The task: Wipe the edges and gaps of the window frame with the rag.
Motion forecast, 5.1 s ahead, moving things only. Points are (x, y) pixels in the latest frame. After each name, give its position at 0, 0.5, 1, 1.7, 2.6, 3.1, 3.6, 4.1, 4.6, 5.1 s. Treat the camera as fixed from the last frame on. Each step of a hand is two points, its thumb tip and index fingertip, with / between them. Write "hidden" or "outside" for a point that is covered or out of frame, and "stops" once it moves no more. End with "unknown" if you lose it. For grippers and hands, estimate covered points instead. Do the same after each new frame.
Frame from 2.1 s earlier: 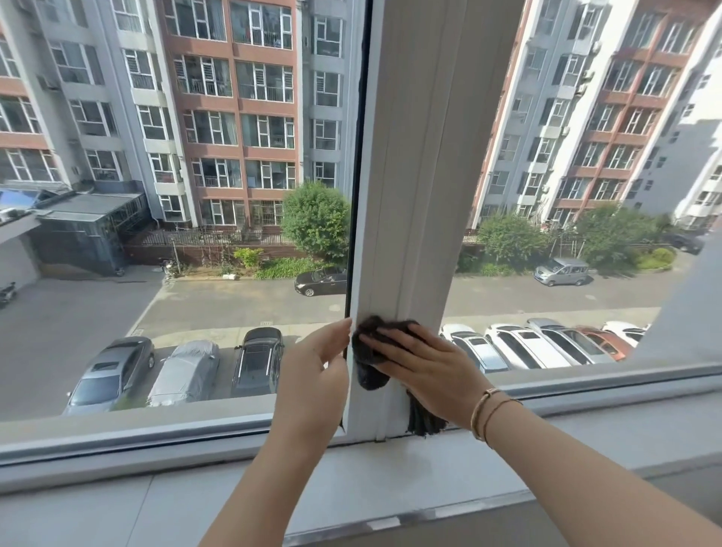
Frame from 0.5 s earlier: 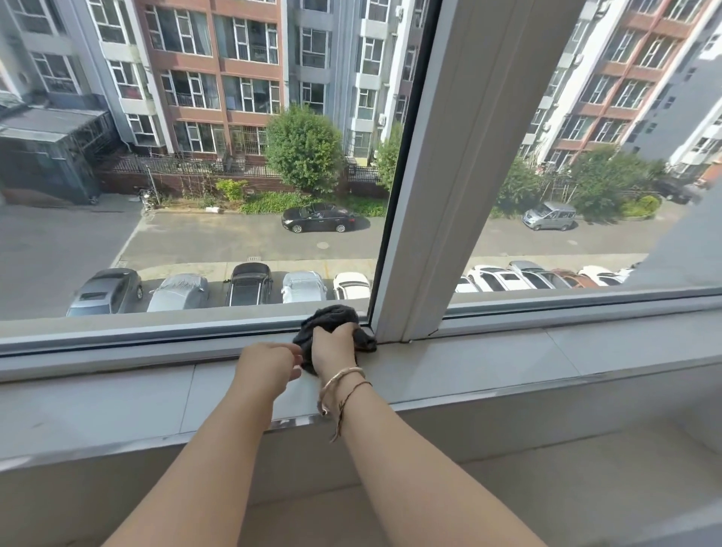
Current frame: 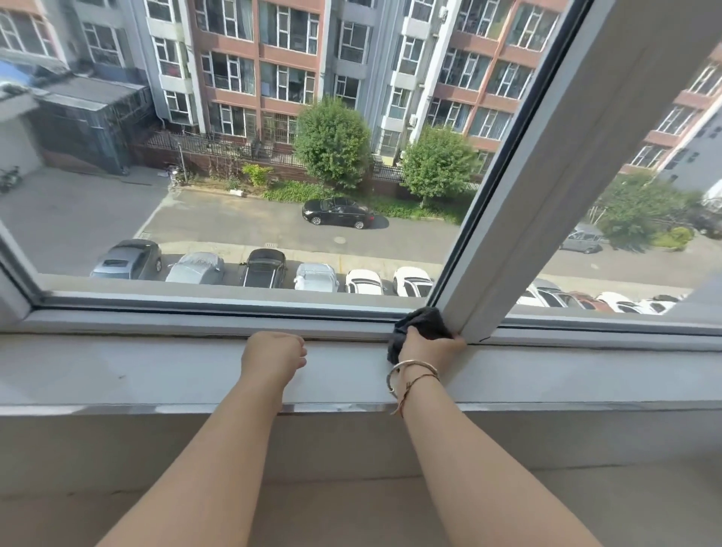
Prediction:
dark gray rag: (415, 333) (411, 338) (413, 335) (349, 337) (103, 327) (254, 331) (123, 330) (168, 363) (435, 367) (473, 338)
left hand: (291, 356)/(308, 350) (387, 355)/(378, 361) (403, 322)/(384, 329) (334, 321)/(315, 328) (83, 312)/(53, 324) (240, 314)/(214, 327) (114, 308)/(77, 331) (148, 356)/(114, 358) (426, 363)/(404, 359) (455, 341)/(449, 333)
right hand: (416, 330)/(454, 335) (412, 321)/(438, 335) (417, 339)/(421, 339) (351, 335)/(362, 333) (99, 319)/(127, 330) (262, 329)/(275, 329) (130, 322)/(145, 327) (198, 354)/(203, 364) (433, 358)/(462, 356) (467, 336)/(495, 330)

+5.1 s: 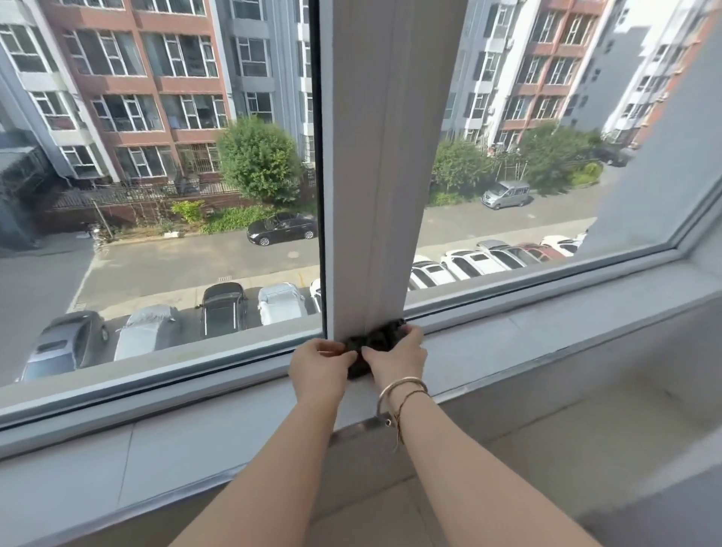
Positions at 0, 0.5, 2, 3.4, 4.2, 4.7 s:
dark gray rag: (373, 344) (415, 332) (505, 306) (604, 279) (635, 263) (653, 261)
left hand: (354, 355)/(345, 348) (403, 345)/(401, 332) (499, 328)/(505, 311) (582, 298)/(590, 297) (623, 275)/(622, 281) (634, 279)/(652, 264)
right hand: (367, 344)/(397, 328) (432, 326)/(431, 310) (517, 320)/(508, 312) (612, 289)/(602, 279) (631, 272)/(634, 259) (665, 273)/(649, 251)

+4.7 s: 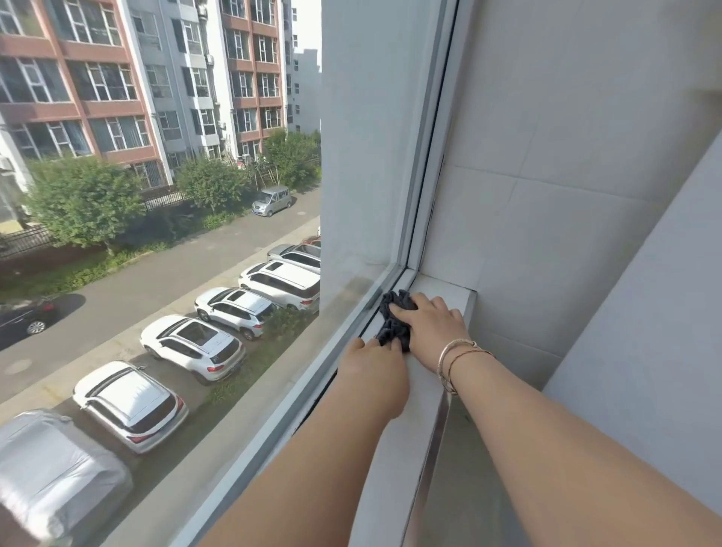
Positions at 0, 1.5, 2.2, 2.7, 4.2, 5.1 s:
dark gray rag: (396, 317) (430, 278) (446, 275) (426, 270) (436, 210) outside
left hand: (388, 366)/(397, 325) (432, 316)/(435, 287) (425, 320)/(432, 274) (413, 320)/(411, 291) (431, 260)/(448, 234) outside
right hand: (414, 326)/(386, 298) (448, 282)/(420, 265) (465, 278)/(455, 256) (431, 280)/(424, 275) (431, 217)/(443, 200) (463, 31)/(468, 16)

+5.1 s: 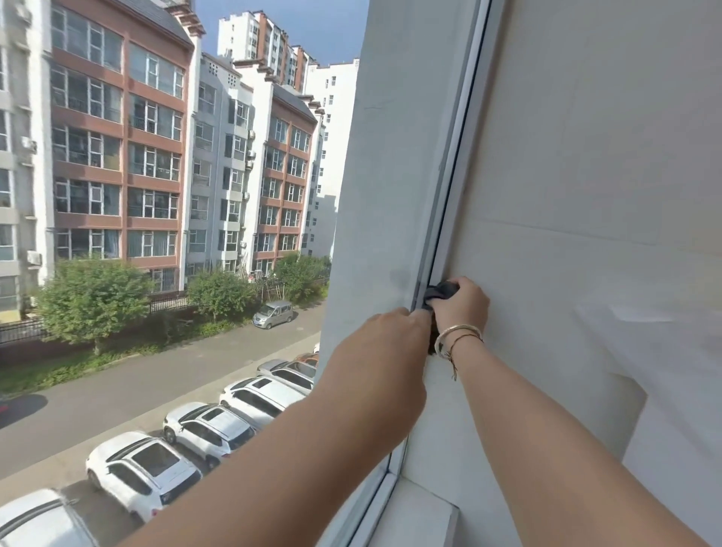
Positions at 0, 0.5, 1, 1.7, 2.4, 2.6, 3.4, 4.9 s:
dark gray rag: (435, 305) (438, 323) (435, 347) (435, 292) (454, 229) (450, 217) (457, 215) (459, 23)
left hand: (396, 339)/(425, 311) (401, 352)/(423, 317) (397, 366)/(419, 333) (404, 384)/(427, 348) (482, 122)/(461, 171) (428, 121)/(419, 136) (477, 69)/(459, 127) outside
right hand: (435, 299)/(439, 289) (430, 329)/(435, 321) (431, 349)/(430, 345) (453, 270)/(454, 265) (456, 225)/(457, 225) (460, 201)/(460, 200) (451, 218)/(453, 211) (469, 5)/(468, 4)

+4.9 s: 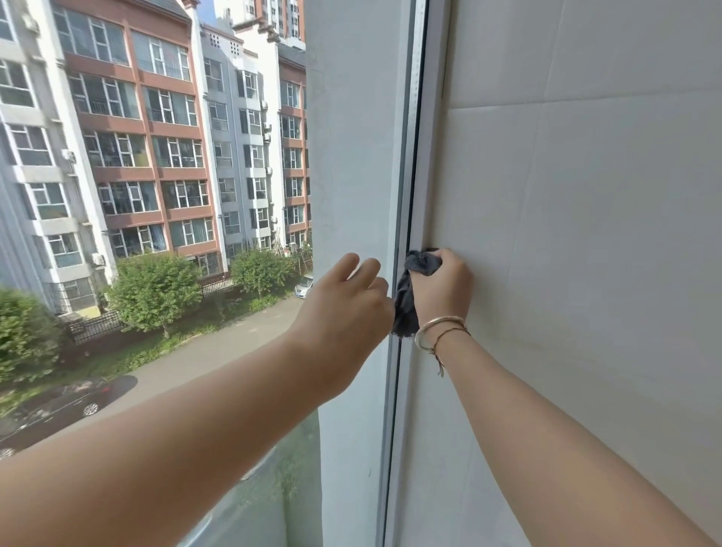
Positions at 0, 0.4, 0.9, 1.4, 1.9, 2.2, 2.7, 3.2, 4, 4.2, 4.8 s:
dark gray rag: (411, 289) (417, 296) (430, 255) (431, 182) (437, 122) (447, 45) (449, 68) outside outside outside (471, 57)
left hand: (335, 323)/(348, 336) (355, 314)/(368, 310) (380, 195)/(399, 207) (363, 137)/(379, 139) (387, 49)/(403, 60) (390, 27)/(408, 35) outside outside outside outside outside
right hand: (420, 267)/(419, 265) (426, 273)/(425, 270) (440, 231)/(440, 230) (442, 158)/(444, 148) (444, 93)/(447, 85) (466, 13)/(465, 15) (473, 34)/(464, 4) outside outside outside (497, 12)/outside

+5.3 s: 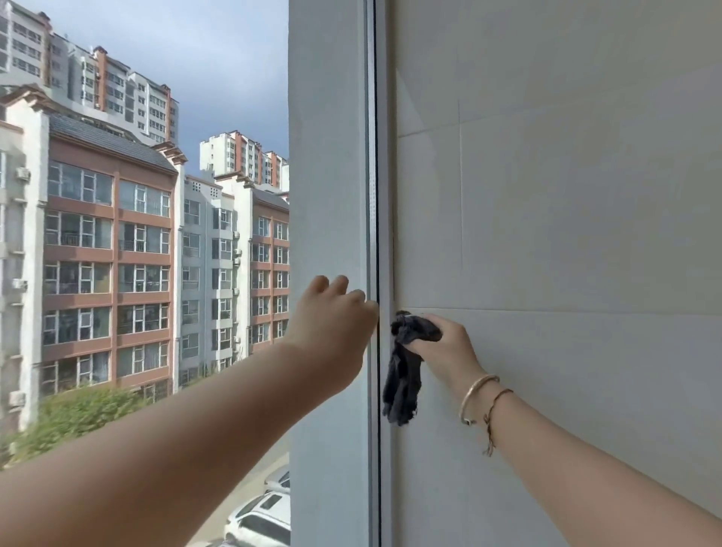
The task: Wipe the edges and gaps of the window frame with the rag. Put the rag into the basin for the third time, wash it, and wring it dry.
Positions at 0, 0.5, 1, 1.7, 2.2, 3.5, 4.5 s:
dark gray rag: (405, 361) outside hidden hidden hidden hidden hidden
left hand: (357, 319)/(363, 321) outside unknown
right hand: (410, 344)/(403, 337) outside unknown

